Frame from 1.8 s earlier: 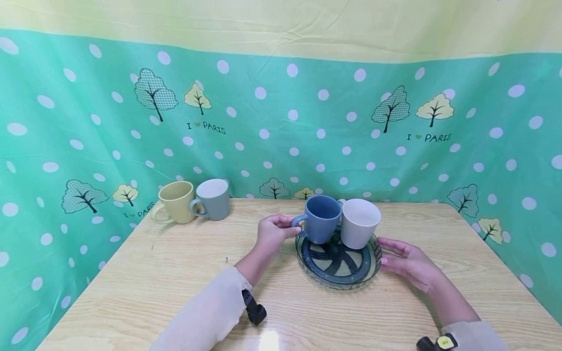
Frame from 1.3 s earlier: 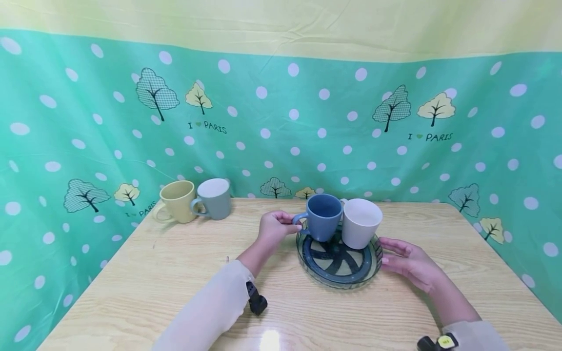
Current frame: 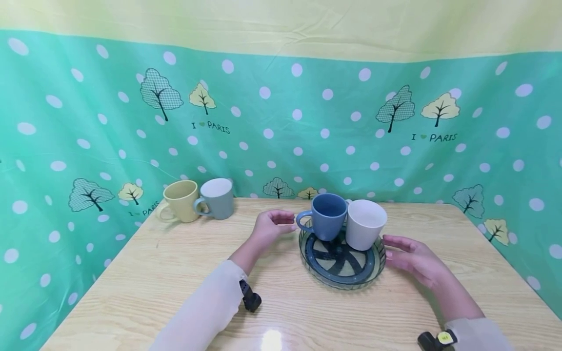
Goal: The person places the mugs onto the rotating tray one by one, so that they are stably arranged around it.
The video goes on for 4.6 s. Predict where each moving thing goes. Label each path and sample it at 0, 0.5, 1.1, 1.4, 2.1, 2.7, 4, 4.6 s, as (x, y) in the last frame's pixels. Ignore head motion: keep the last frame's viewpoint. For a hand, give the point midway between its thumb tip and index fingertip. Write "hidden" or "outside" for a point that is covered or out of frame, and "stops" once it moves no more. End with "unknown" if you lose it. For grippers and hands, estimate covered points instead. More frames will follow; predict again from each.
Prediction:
dark blue mug: (328, 216) (328, 216) (330, 217) (332, 216) (339, 215) (344, 215) stops
white mug: (365, 225) (365, 225) (367, 226) (369, 229) (372, 234) (374, 240) stops
left hand: (292, 223) (282, 226) (260, 229) (251, 229) (233, 229) (229, 228) (207, 217) (192, 212)
right hand: (385, 247) (380, 241) (382, 245) (381, 250) (384, 261) stops

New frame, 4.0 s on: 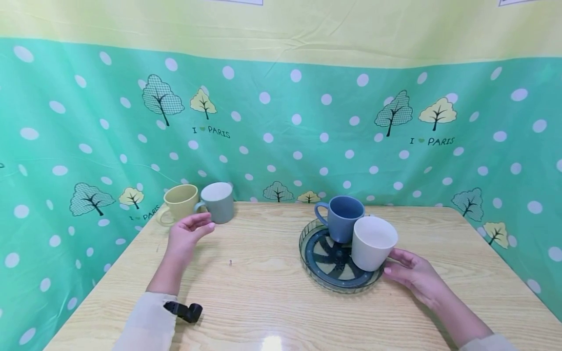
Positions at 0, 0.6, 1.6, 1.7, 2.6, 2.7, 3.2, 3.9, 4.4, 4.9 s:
gray-green mug with white interior: (218, 203) (218, 203) (218, 203) (218, 203) (218, 205) (218, 205) (226, 208) (231, 211) (235, 212) (242, 214)
left hand: (207, 220) (192, 215) (196, 214) (197, 214) (199, 218) (200, 219) (204, 223) (211, 226) (214, 228) (221, 230)

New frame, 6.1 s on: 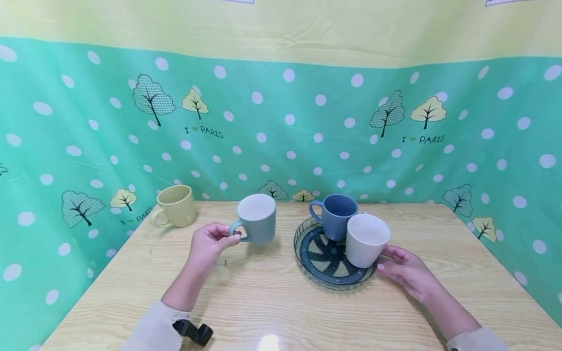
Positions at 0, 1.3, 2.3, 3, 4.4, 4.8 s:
gray-green mug with white interior: (257, 219) (278, 220) (302, 222) (310, 221) stops
left hand: (233, 236) (255, 235) (280, 237) (290, 239) stops
right hand: (381, 257) (381, 258) (381, 258) (380, 258) (380, 251) (375, 247)

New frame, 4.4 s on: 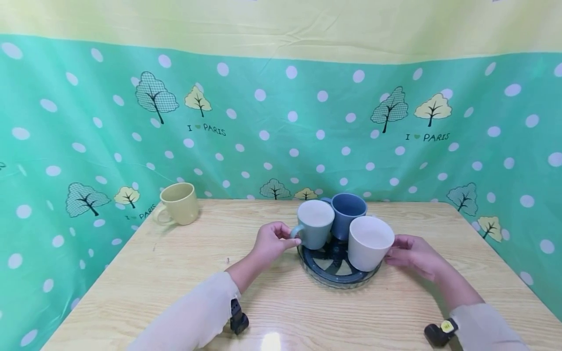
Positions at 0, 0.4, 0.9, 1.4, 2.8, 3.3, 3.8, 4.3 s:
dark blue mug: (347, 214) (347, 214) (350, 213) (353, 213) (361, 215) stops
white mug: (370, 243) (370, 243) (369, 246) (369, 248) (364, 253) stops
left hand: (294, 241) (294, 241) (294, 236) (290, 234) (240, 230) (217, 226) (201, 222) (177, 217)

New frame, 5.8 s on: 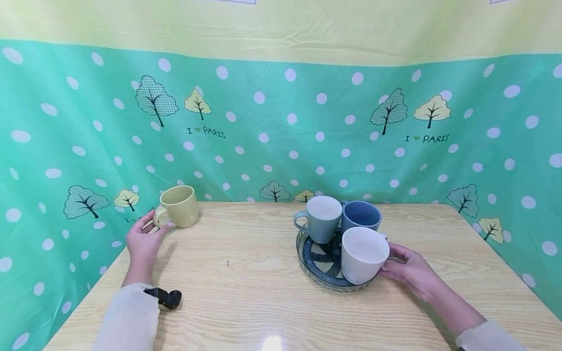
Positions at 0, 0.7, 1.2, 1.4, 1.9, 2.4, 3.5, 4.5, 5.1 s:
yellow mug: (179, 207) (180, 206) (182, 208) (184, 209) (190, 209) (197, 210) (208, 211) (216, 213) (223, 213)
left hand: (156, 218) (153, 219) (156, 223) (158, 223) (163, 224) (169, 226) (179, 227) (187, 229) (192, 227)

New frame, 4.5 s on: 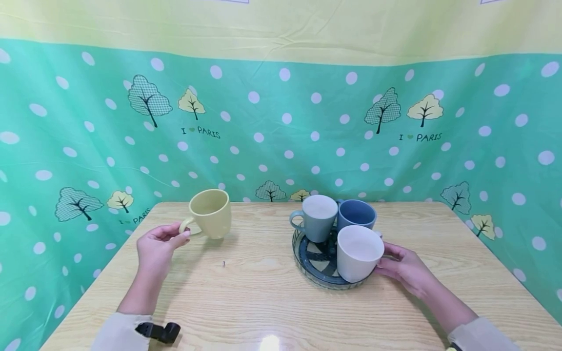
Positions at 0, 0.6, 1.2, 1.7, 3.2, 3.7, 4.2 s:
yellow mug: (211, 214) (218, 213) (226, 215) (237, 217) (269, 222) (274, 222) (282, 220)
left hand: (182, 230) (188, 228) (194, 228) (204, 230) (236, 235) (241, 234) (251, 233)

